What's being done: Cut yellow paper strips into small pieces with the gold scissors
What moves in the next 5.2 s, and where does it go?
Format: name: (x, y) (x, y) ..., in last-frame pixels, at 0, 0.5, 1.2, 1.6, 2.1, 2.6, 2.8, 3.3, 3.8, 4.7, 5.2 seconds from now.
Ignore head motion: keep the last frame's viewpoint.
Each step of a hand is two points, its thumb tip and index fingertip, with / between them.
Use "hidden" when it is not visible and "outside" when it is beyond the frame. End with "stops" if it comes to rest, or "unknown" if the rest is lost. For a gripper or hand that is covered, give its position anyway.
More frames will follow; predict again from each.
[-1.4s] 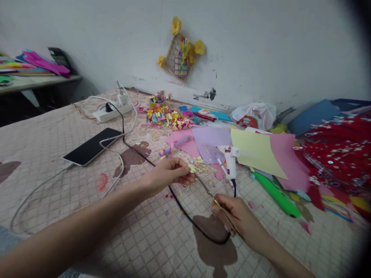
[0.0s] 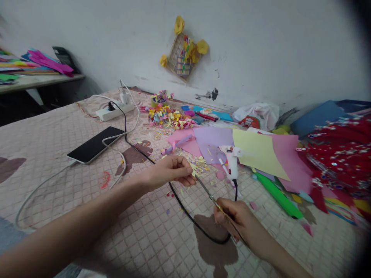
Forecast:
right hand: (213, 210)/(224, 225) (212, 206)/(223, 223) (211, 207)/(223, 223) (212, 205)/(222, 221) (212, 208)/(227, 222) (212, 210)/(227, 221) (212, 210)/(227, 223) (214, 211)/(222, 225) (216, 208)/(220, 224) (222, 211)/(223, 228) (216, 208)/(218, 225)

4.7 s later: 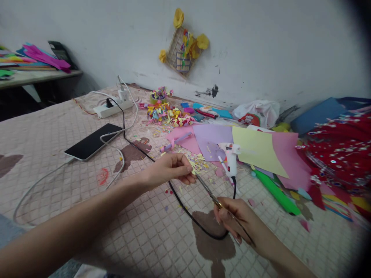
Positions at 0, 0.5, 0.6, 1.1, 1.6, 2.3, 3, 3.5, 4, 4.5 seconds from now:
left hand: (196, 169)/(190, 172) (197, 167)/(191, 170) (196, 166)/(191, 170) (196, 167)/(191, 171) (196, 168)/(191, 172) (196, 170)/(192, 173) (197, 172)/(191, 174) (197, 169)/(192, 174) (198, 169)/(193, 172) (199, 173)/(196, 178)
right hand: (220, 207)/(221, 224) (214, 205)/(216, 221) (213, 204)/(217, 221) (215, 205)/(218, 222) (218, 209)/(224, 224) (220, 212)/(226, 227) (216, 212)/(228, 226) (215, 212)/(220, 225) (212, 205)/(219, 222) (207, 207)/(220, 221)

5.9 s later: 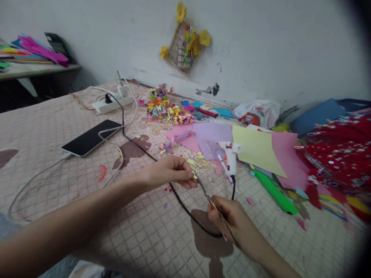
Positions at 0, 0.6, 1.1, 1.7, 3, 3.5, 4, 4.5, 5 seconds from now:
gold scissors: (213, 205) (214, 203) (214, 204) (213, 209) (218, 212) (217, 210) (212, 172) (209, 175) (207, 174)
small yellow paper piece: (195, 176) (194, 175) (193, 177) (189, 184) (189, 190) (189, 188) (198, 175) (198, 181) (194, 183)
left hand: (197, 176)/(192, 178) (197, 175)/(192, 176) (197, 177)/(192, 178) (191, 186)/(187, 184) (192, 191)/(188, 190) (192, 189)/(188, 188) (200, 174)/(194, 176) (199, 183)/(194, 183) (198, 182)/(192, 184)
right hand: (206, 209)/(217, 223) (206, 206)/(218, 222) (210, 209)/(220, 224) (215, 217)/(222, 230) (222, 223)/(230, 234) (220, 218)/(226, 230) (199, 178)/(199, 181) (199, 185)/(199, 186) (197, 180)/(201, 187)

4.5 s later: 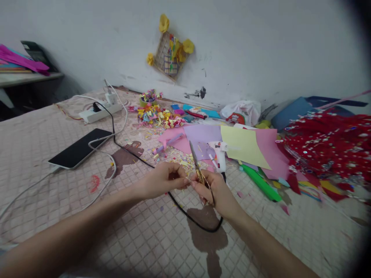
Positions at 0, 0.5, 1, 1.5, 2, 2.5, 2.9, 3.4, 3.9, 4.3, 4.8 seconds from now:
gold scissors: (200, 175) (199, 174) (195, 183) (196, 184) (198, 187) (200, 187) (201, 188) (202, 189) (205, 178) (202, 179) (204, 186)
small yellow paper piece: (190, 181) (187, 183) (182, 161) (182, 161) (182, 162) (182, 166) (182, 167) (182, 167) (186, 178) (189, 184) (177, 201)
left hand: (191, 183)/(187, 183) (190, 182)/(185, 184) (183, 160)/(178, 166) (184, 162)/(180, 166) (183, 162)/(179, 167) (183, 166)/(179, 169) (183, 166)/(179, 169) (182, 167)/(178, 169) (188, 177)/(183, 180) (191, 182)/(189, 188) (179, 201)/(174, 205)
right hand: (191, 184)/(192, 185) (190, 180)/(194, 186) (192, 185)/(193, 199) (191, 187)/(198, 201) (192, 189)/(200, 203) (198, 191)/(203, 206) (197, 191)/(207, 206) (197, 191)/(208, 206) (196, 184)/(198, 192) (191, 186)/(194, 190) (197, 190)/(205, 197)

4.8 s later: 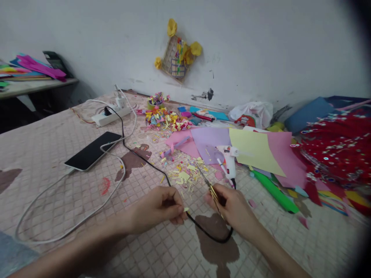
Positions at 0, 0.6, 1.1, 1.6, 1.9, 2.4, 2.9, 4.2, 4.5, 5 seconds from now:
gold scissors: (213, 194) (258, 216) (266, 214) (250, 204) (246, 201) (250, 203) hidden (235, 207) (231, 207) (222, 201)
left hand: (188, 209)/(183, 212) (157, 181)/(154, 186) (164, 176)/(168, 178) (155, 173)/(157, 176) (166, 164)/(170, 166) (155, 157)/(155, 160) (162, 179)/(161, 184) (172, 169)/(170, 172) (174, 164)/(171, 169) (186, 170)/(183, 175)
right hand: (206, 197)/(214, 205) (262, 230)/(261, 218) (269, 225)/(270, 219) (255, 215)/(253, 207) (252, 213)/(250, 206) (255, 216)/(253, 207) unknown

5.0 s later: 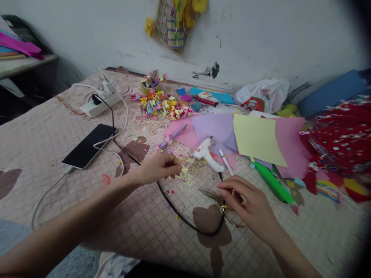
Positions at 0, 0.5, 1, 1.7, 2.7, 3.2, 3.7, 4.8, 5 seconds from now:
left hand: (183, 169)/(181, 174) (193, 173)/(191, 178) (193, 174)/(191, 177) (193, 173)/(192, 178) (190, 172)/(192, 175) (192, 171)/(190, 175) (193, 174)/(189, 177) (193, 169)/(188, 171) (190, 166)/(184, 168)
right hand: (224, 192)/(218, 190) (196, 174)/(196, 180) (196, 174)/(193, 177) (196, 172)/(194, 178) (196, 171)/(197, 176) (196, 172)/(194, 176) (197, 175)/(194, 172) (211, 164)/(217, 162) (206, 162)/(215, 162)

